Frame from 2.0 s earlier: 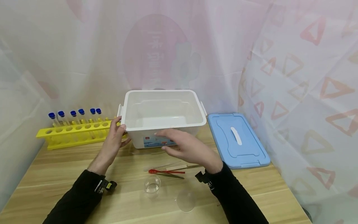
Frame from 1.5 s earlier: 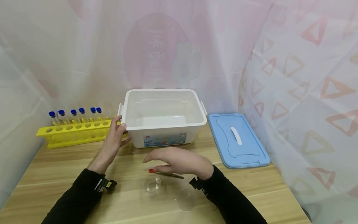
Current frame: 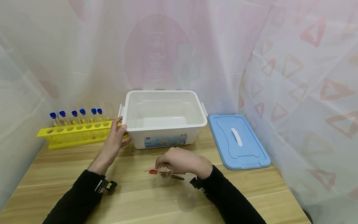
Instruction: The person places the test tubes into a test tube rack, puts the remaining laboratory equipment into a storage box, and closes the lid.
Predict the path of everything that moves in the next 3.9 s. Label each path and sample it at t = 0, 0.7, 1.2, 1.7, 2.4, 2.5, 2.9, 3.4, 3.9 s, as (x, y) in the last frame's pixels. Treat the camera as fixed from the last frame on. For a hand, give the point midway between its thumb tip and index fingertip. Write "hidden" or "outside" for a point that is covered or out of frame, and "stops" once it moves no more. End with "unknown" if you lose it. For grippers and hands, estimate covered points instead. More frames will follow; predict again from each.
small clear glass beaker: (164, 175) (170, 152) (173, 140) (178, 124) (194, 117) (194, 118) (190, 115) (183, 110) hidden
right hand: (154, 168) (164, 144) (169, 132) (181, 117) (192, 109) (192, 109) (188, 107) (181, 104) unknown

